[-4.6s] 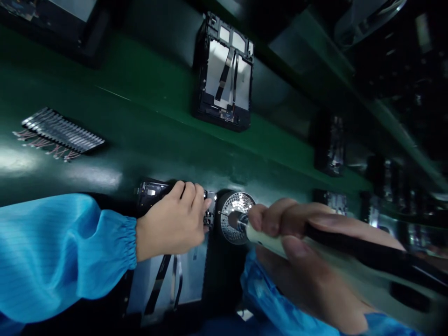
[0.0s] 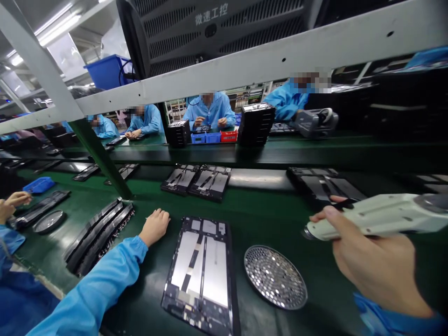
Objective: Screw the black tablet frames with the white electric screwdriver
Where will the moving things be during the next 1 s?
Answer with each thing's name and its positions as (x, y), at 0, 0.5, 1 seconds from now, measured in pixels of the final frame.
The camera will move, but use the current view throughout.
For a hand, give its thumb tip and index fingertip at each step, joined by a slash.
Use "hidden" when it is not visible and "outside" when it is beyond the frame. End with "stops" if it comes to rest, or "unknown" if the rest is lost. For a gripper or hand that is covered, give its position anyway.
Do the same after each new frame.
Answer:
small black wired component: hidden (186, 212) (224, 226)
left hand: (172, 222)/(170, 215) (188, 214)/(189, 215) (225, 228)/(229, 226)

